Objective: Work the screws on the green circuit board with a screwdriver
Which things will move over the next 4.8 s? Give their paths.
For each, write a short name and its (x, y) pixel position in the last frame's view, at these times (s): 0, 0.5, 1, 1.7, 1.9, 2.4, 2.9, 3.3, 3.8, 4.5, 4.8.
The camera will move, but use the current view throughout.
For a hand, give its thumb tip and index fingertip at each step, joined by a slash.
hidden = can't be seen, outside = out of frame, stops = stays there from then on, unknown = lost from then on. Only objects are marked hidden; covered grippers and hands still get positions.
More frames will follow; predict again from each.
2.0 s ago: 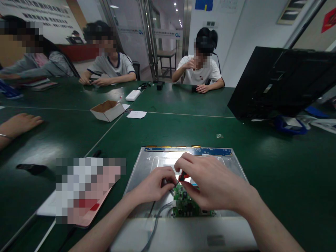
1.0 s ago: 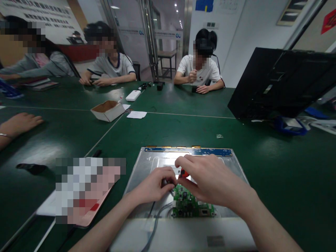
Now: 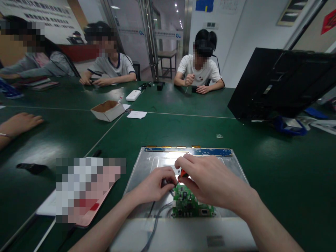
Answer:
orange and black screwdriver: (183, 174) (183, 176) (183, 176) (183, 176) (183, 173) (184, 173) (183, 174) (183, 175) (179, 181) (181, 175) (180, 177)

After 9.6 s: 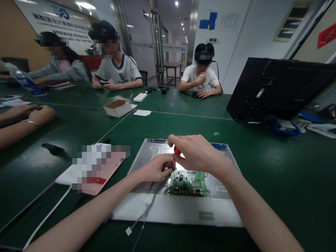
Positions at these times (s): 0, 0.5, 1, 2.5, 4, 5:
right hand: (175, 154)/(171, 148) (174, 153)/(173, 149) (174, 157)/(174, 153) (178, 158)/(174, 151) (177, 155)/(175, 150) (173, 156)/(176, 154)

